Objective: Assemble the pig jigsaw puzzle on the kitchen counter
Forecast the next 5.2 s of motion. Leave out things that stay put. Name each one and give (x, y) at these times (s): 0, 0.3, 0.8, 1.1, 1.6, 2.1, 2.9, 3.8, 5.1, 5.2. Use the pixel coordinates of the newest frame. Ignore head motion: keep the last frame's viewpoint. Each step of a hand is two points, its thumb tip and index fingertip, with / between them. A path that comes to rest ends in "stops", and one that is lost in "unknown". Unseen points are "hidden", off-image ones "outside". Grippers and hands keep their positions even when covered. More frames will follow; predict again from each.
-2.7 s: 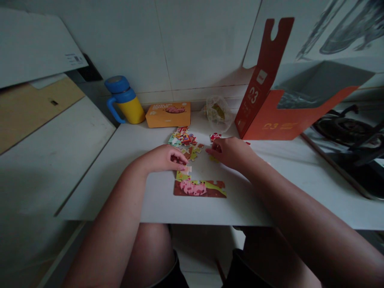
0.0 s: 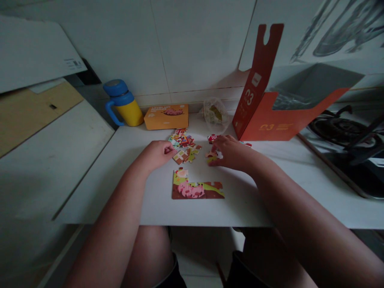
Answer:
mint blue puzzle piece: hidden hidden (173, 145) (173, 145) (169, 147) (171, 147) (172, 147) (137, 160) stops
left hand: (177, 152)/(172, 156) (176, 152)/(172, 156) (162, 138)/(162, 139) (168, 140)/(166, 138) (175, 151)/(174, 147) (161, 138)/(160, 137) (176, 151)/(173, 144) (165, 148)/(162, 141) (176, 155)/(172, 152) (173, 153)/(170, 152)
right hand: (210, 164)/(212, 153) (210, 166)/(212, 156) (209, 168)/(213, 156) (205, 166)/(210, 152) (204, 160)/(211, 154) (205, 158)/(211, 155) (202, 155)/(202, 149) (201, 153)/(201, 148) (191, 159)/(192, 152) (193, 157)/(196, 153)

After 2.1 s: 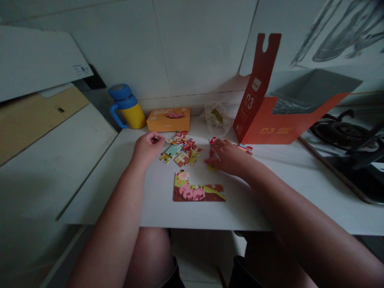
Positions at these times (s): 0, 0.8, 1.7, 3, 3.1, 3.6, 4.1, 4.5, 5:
mint blue puzzle piece: (173, 150) (174, 149) (139, 162) stops
left hand: (163, 140)/(162, 140) (178, 154)/(175, 146) (167, 151)/(163, 144) (177, 157)/(174, 154) (174, 156)/(172, 154) (162, 154)/(160, 148) (180, 150)/(183, 144) (182, 157)/(187, 148) (180, 160)/(183, 152)
right hand: (206, 160)/(212, 158) (203, 158)/(203, 151) (202, 156)/(202, 150) (192, 162)/(193, 154) (194, 160)/(197, 156) (192, 156)/(192, 142) (192, 156)/(194, 149) (193, 156)/(197, 150) (192, 155)/(192, 154)

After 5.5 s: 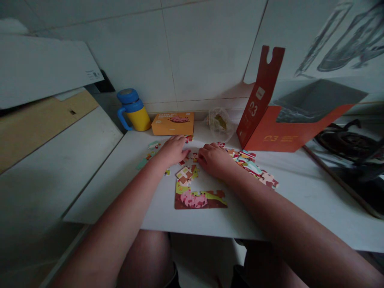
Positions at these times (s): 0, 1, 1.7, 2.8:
red and white striped puzzle piece: (188, 139) (182, 146) (170, 138) hidden
left hand: (187, 150)/(188, 143) (187, 148)/(181, 145) (168, 135)/(167, 135) (178, 145)/(177, 147)
right hand: (199, 156)/(201, 157) (202, 158)/(202, 159) (202, 159)/(202, 160) (191, 181)/(186, 178)

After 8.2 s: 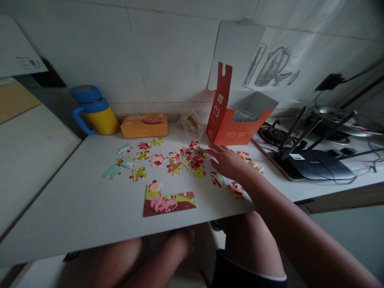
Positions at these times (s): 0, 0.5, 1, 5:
dark red puzzle piece: (196, 162) (197, 161) (206, 164) hidden
right hand: (213, 160)/(206, 151) (196, 165)/(198, 157) (206, 170)/(205, 159) (192, 151)/(196, 149)

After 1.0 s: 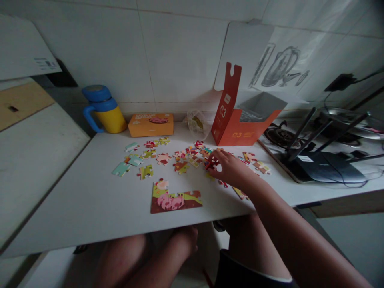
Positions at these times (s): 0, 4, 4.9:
brown and green puzzle piece: (181, 167) (181, 167) (181, 176)
right hand: (212, 169)/(211, 159) (198, 150)/(202, 148) (180, 175)/(183, 169)

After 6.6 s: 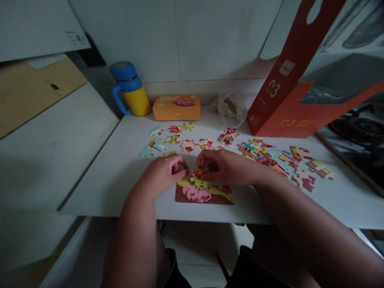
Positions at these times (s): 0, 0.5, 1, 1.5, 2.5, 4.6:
assembled pink pig puzzle section: (204, 194) (204, 194) (204, 194) (204, 194) (203, 193) (194, 196)
left hand: (185, 172)/(184, 170) (187, 172)/(185, 170) (187, 172)/(184, 170) (188, 172)/(185, 171) (220, 217)/(224, 203) unknown
right hand: (205, 179)/(200, 170) (206, 179)/(200, 173) (203, 179)/(200, 175) (227, 126)/(227, 136) (252, 110)/(246, 128) (234, 124)/(238, 138)

